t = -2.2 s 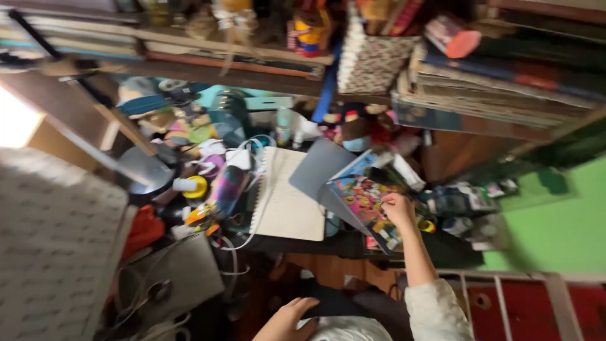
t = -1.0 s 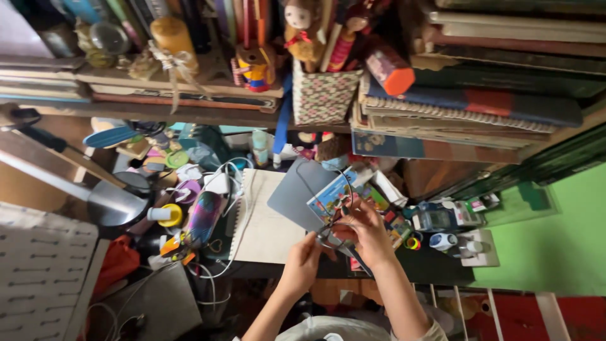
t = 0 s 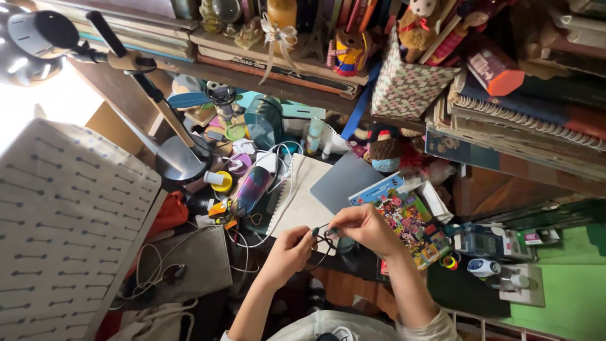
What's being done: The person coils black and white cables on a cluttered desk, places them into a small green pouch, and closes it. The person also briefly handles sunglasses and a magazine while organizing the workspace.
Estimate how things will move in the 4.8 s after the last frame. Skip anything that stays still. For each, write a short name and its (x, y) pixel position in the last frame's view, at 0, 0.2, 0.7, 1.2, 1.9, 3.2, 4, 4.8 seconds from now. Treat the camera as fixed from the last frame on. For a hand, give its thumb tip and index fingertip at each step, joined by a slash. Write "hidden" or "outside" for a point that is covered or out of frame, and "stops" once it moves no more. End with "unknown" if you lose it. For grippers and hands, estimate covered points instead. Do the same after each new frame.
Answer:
black cable with charger: (321, 244) (319, 248) (370, 234) (372, 249) (357, 249) (307, 258) (307, 265) (271, 221)
left hand: (315, 232)/(308, 249) (306, 231)/(301, 250) (303, 256)/(290, 274) (281, 267)/(280, 279) (273, 252)/(277, 249) (259, 232)/(261, 239) (255, 236)/(258, 244) (257, 229)/(271, 201)
right hand: (333, 231)/(329, 231) (327, 235)/(317, 232) (466, 187)/(457, 181) (475, 198)/(480, 196) (428, 205)/(428, 199) (356, 241)/(348, 233) (365, 245)/(353, 245) (299, 207)/(291, 203)

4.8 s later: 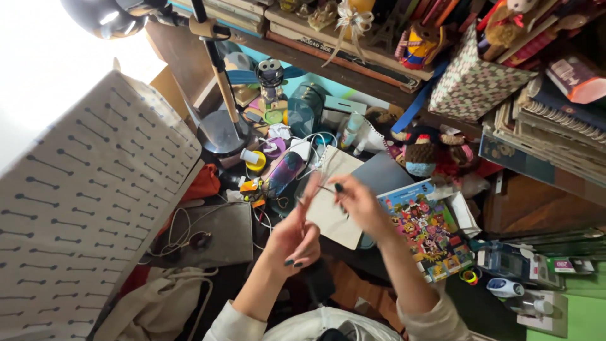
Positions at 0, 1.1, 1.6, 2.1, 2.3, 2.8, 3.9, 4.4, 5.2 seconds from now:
black cable with charger: (311, 201) (305, 246) (322, 247) (306, 254) (306, 230) (315, 249) (322, 253) (325, 243) (321, 222)
left hand: (300, 204)/(317, 180) (309, 216)/(328, 186) (320, 248)/(318, 261) (304, 210)/(342, 203) (291, 195)/(293, 168) (319, 236)/(352, 240) (329, 245)/(318, 273) (318, 226)/(305, 249) (309, 206)/(300, 226)
right hand: (337, 192)/(329, 188) (316, 230)/(310, 221) (326, 268)/(331, 265) (329, 217)/(333, 224) (315, 258)/(304, 250) (345, 206)/(342, 205) (345, 217)/(334, 213) (343, 239)/(321, 232) (345, 226)/(346, 238)

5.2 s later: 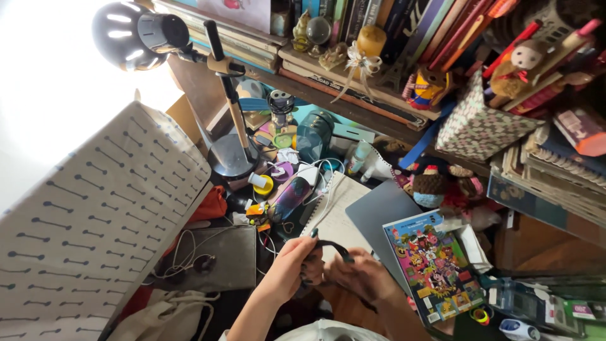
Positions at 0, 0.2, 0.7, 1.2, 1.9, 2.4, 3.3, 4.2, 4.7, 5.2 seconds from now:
black cable with charger: (328, 254) (321, 241) (321, 249) (319, 234) (320, 224) (324, 239) (331, 246) (321, 240) stops
left hand: (317, 237)/(306, 257) (295, 220)/(290, 244) (312, 226)/(312, 239) (320, 259)/(321, 234) (323, 235)/(317, 230) (306, 222)/(308, 231) (308, 241)/(312, 243) (245, 278)/(247, 279) (234, 295)/(240, 292) (192, 316)/(196, 312)
right hand: (353, 261)/(353, 273) (343, 250)/(319, 250) (334, 259)/(326, 246) (334, 242)/(345, 228) (328, 240)/(333, 239) (344, 226)/(322, 231) (351, 254)/(357, 244) (341, 224)/(343, 227) (252, 247)/(253, 247) (188, 239)/(183, 237)

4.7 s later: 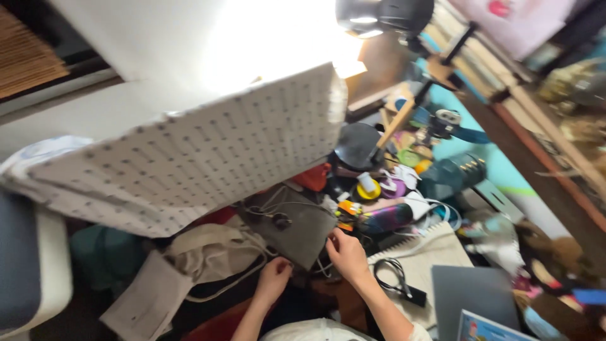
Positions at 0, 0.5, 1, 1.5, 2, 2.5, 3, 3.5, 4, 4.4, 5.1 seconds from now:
white cable with charger: (275, 206) (262, 209) (261, 194) (281, 198) (318, 212) (333, 244) (357, 260) (346, 269) (358, 298) (350, 282) (353, 289)
left hand: (288, 267)/(293, 267) (250, 259)/(253, 256) (256, 202)/(251, 187) (260, 205)/(265, 200) (321, 212)/(316, 224) (323, 206)/(334, 184) (340, 243)/(372, 251) (355, 238)/(366, 213) (369, 265)/(389, 289) (361, 255)/(377, 229) (365, 271)/(395, 282)
right hand: (329, 241)/(330, 242) (282, 196)/(279, 191) (269, 184)/(268, 193) (313, 179)/(304, 185) (328, 205)/(321, 183) (351, 264)/(347, 253) (393, 234)/(389, 232) (351, 308)/(355, 316) (398, 272)/(393, 262) (364, 307)/(349, 281) (377, 269)/(370, 263)

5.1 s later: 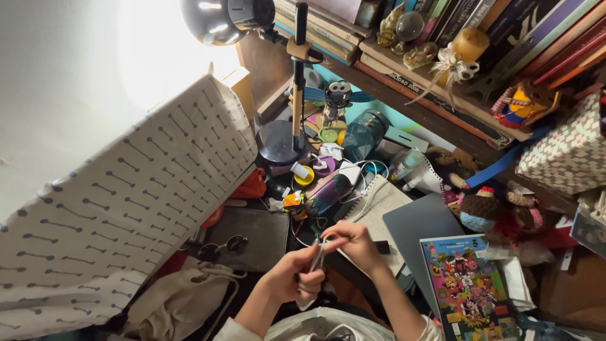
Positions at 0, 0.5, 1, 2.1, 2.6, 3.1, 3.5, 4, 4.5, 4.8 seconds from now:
white cable with charger: (315, 265) (310, 258) (318, 252) (319, 229) (325, 234) (317, 244) (320, 241) (321, 228) (325, 238) (328, 237)
left hand: (316, 243)/(345, 240) (301, 235)/(323, 218) (319, 236)/(302, 245) (314, 215)/(298, 229) (318, 206)/(311, 223) (324, 210)/(323, 233) (319, 227)/(318, 249) (309, 213)/(309, 230) (317, 223)/(338, 226) (314, 219)/(330, 226)
right hand: (331, 238)/(323, 237) (319, 271)/(318, 263) (318, 262)/(315, 256) (338, 256)/(335, 218) (351, 268)/(346, 274) (333, 238)/(323, 232) (342, 207)/(348, 228) (328, 238)/(330, 228) (352, 244)/(344, 239) (334, 230)/(326, 232)

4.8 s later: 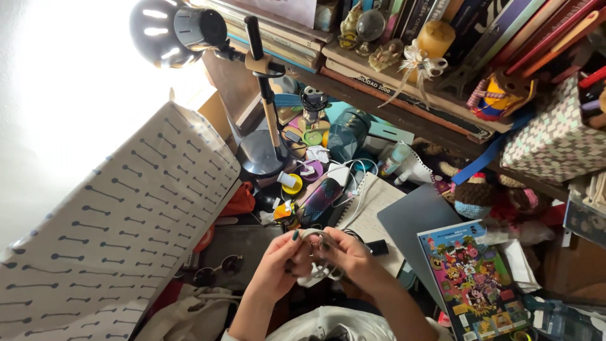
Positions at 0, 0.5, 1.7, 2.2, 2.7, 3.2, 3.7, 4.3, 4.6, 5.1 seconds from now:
white cable with charger: (315, 254) (313, 255) (315, 243) (314, 237) (320, 239) (342, 245) (354, 246) (354, 240) (353, 240) (343, 242)
left hand: (299, 237)/(317, 241) (305, 234)/(310, 245) (301, 225)/(305, 241) (301, 218)/(308, 231) (304, 222)/(309, 238) (326, 227)/(323, 242) (341, 244)/(341, 250) (335, 245)/(327, 245) (335, 247)/(331, 247) (301, 252)/(300, 256)
right hand: (320, 247)/(313, 248) (324, 229)/(323, 247) (325, 244)/(328, 224) (326, 240)/(321, 240) (324, 236)/(329, 221) (346, 260)/(332, 254) (378, 243)/(379, 248) (363, 228)/(361, 215) (369, 216)/(368, 217) (340, 221)/(339, 222)

